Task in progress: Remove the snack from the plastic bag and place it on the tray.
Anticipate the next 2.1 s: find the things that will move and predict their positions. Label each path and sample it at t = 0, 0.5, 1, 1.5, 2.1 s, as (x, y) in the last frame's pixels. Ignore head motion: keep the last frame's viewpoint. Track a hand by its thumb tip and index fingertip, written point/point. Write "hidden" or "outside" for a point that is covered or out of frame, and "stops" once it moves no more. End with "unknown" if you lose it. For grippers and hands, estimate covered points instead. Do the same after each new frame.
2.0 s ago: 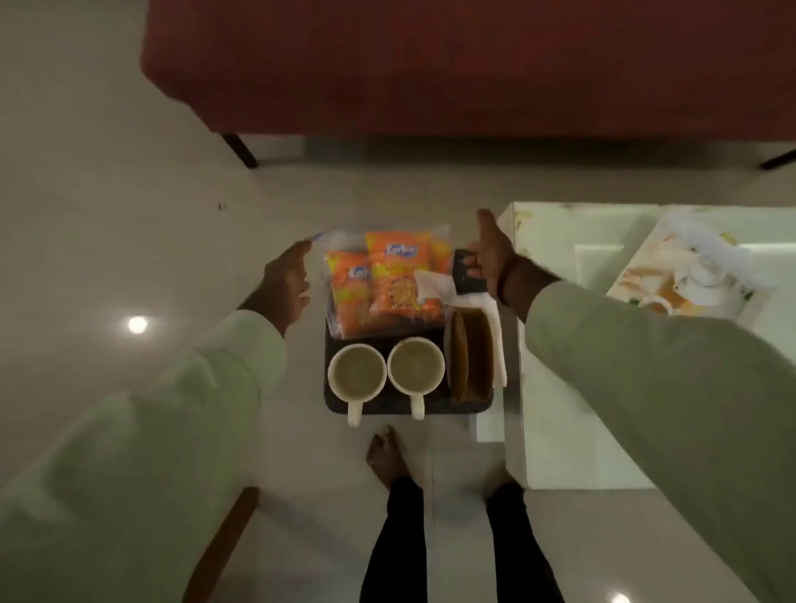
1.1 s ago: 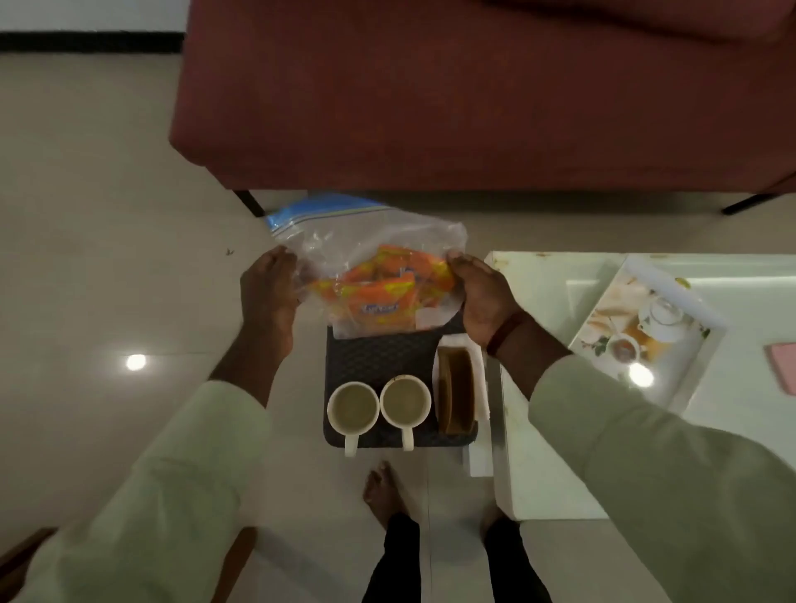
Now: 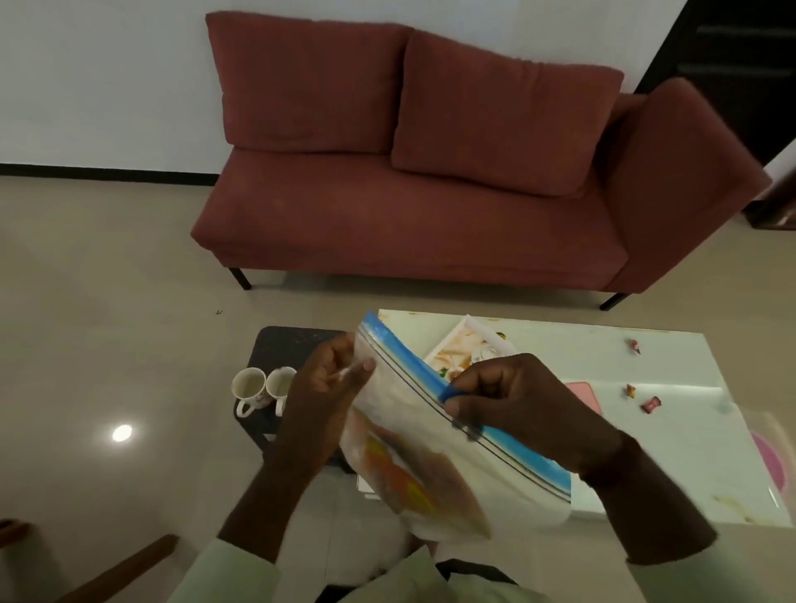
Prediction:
clear zip bag with blue seal: (438, 441) (468, 505) (560, 505) (615, 456) (584, 460)
left hand: (372, 362)/(370, 348) (460, 467)/(452, 460) (529, 443)/(529, 443) (595, 422)/(592, 422) (543, 415)/(544, 410)
right hand: (442, 402)/(439, 402) (457, 472)/(448, 479) (544, 457)/(542, 457) (610, 412)/(617, 425) (588, 409)/(554, 403)

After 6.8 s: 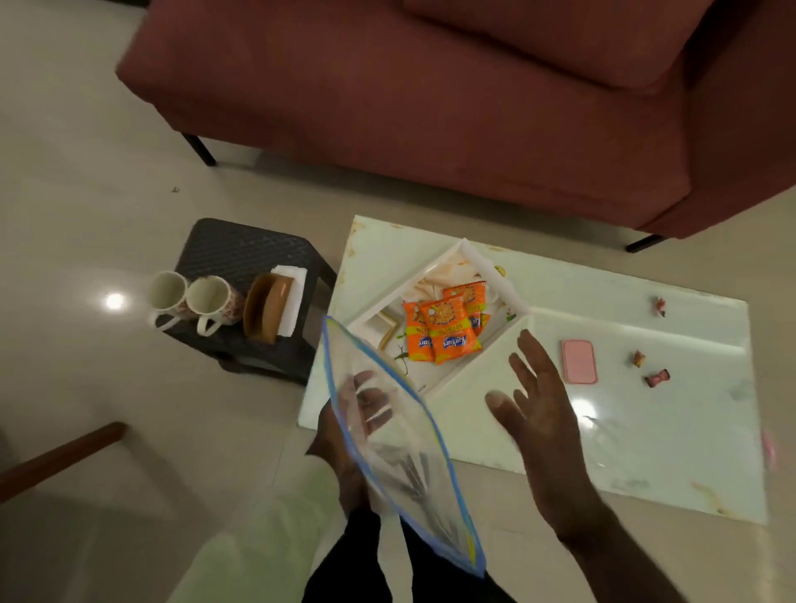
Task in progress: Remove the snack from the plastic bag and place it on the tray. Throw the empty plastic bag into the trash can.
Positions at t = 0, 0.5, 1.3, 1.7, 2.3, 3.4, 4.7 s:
clear zip bag with blue seal: hidden hidden outside outside outside outside (748, 449)

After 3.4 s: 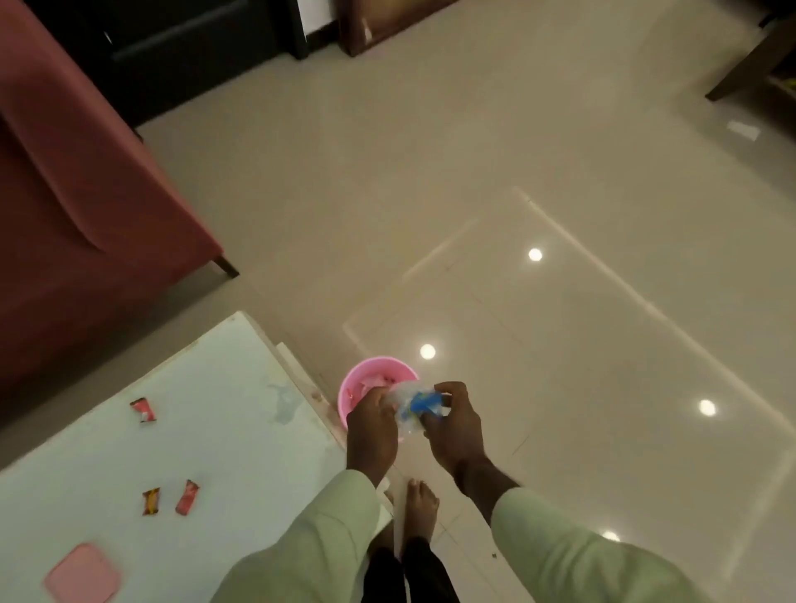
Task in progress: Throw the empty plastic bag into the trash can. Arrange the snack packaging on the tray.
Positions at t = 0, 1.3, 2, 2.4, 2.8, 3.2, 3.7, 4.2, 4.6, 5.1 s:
clear zip bag with blue seal: (413, 405) (384, 406) (384, 406) (384, 406) (384, 406) (384, 406) hidden hidden hidden hidden
left hand: (389, 402)/(398, 393) (370, 463)/(353, 417) outside outside unknown
right hand: (423, 418)/(431, 394) (415, 448)/(426, 390) outside outside outside outside outside outside outside outside

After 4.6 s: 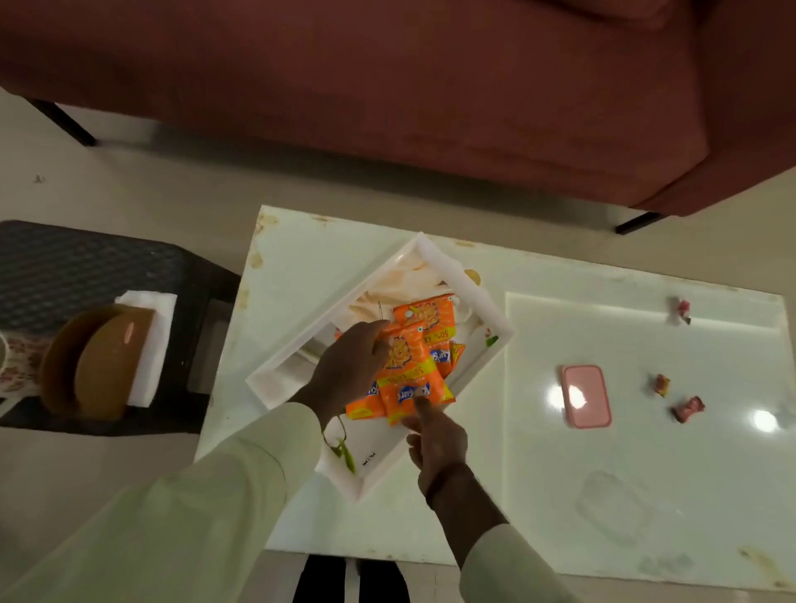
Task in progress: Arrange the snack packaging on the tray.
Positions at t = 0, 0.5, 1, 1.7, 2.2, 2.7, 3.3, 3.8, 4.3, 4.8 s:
orange Kurkure snack packet: (409, 369) (426, 328) (417, 267) (425, 266) stops
orange Kurkure snack packet: (433, 329) (433, 329) (433, 329) (433, 329) (464, 343) (475, 317) stops
orange Kurkure snack packet: (364, 395) (364, 395) (364, 395) (364, 395) (364, 395) (364, 395) (364, 395) (355, 380) (416, 341) (419, 314)
left hand: (389, 336)/(386, 321) (376, 332)/(382, 339) (395, 298)/(393, 295) (398, 304)/(398, 313) (426, 336)/(420, 335) (456, 356)/(465, 369) (352, 348)/(356, 345) (380, 334)/(384, 334) (386, 347)/(386, 347) (400, 341)/(404, 343)
right hand: (417, 395)/(408, 412) (456, 318)/(452, 331) (441, 243)/(438, 241) (488, 284)/(519, 271) (488, 359)/(485, 356) (513, 288)/(502, 295) (438, 382)/(443, 378) (332, 415)/(326, 417) (444, 330)/(450, 355) (430, 279)/(446, 268)

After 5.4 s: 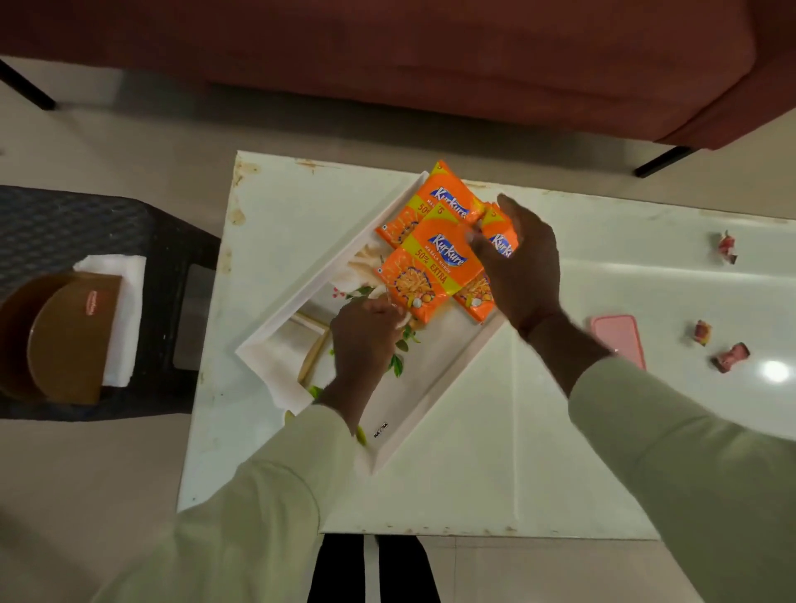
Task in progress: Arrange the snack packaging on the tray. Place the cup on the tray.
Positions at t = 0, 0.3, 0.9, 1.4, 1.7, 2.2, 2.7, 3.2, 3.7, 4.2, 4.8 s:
left hand: (398, 311)/(401, 319) (375, 352)/(357, 296) outside unknown
right hand: (474, 229)/(504, 200) (472, 342)/(538, 275) outside unknown

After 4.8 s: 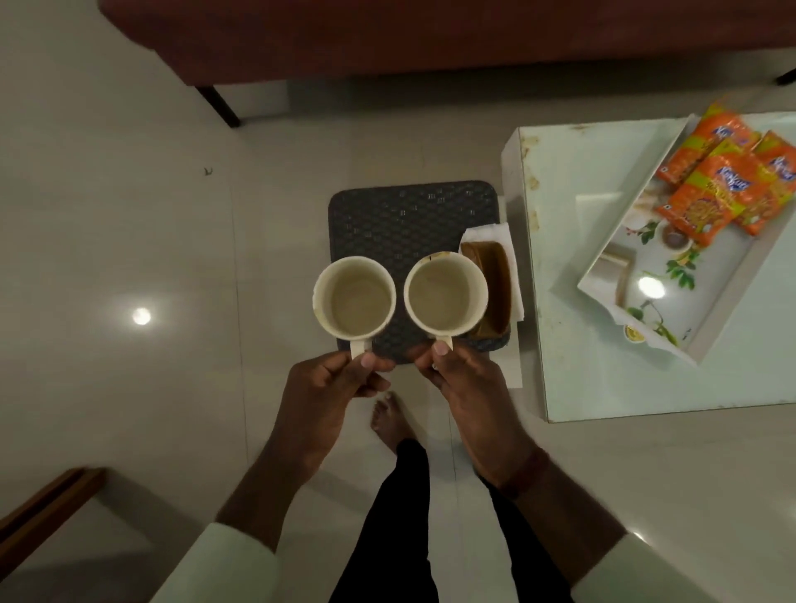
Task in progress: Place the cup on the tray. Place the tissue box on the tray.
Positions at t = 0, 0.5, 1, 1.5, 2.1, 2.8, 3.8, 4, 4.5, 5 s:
white floral mug: (354, 298) (634, 207) (741, 221) (689, 222) (700, 210) stops
white floral mug: (445, 295) (779, 252) outside (740, 257) (749, 246) stops
brown wooden tissue holder: (490, 286) (490, 286) (490, 286) (490, 286) (490, 286) (490, 286) (511, 285) (582, 282) (712, 302) (663, 299)
left hand: (370, 351)/(386, 358) (627, 288)/(639, 301) (720, 261)/(736, 279) (670, 253)/(684, 265) (693, 244)/(666, 238) (533, 289)/(554, 259) (496, 246)/(519, 236) (545, 249)/(582, 225) (673, 299)/(682, 261) (630, 289)/(644, 261)
right hand: (437, 338)/(416, 361) (769, 316)/(718, 338) outside/(792, 303) (726, 281)/(710, 291) (748, 266)/(731, 269) (569, 334)/(623, 295) (502, 321)/(537, 314) (585, 326)/(625, 306) (731, 335)/(764, 310) (682, 330)/(702, 308)

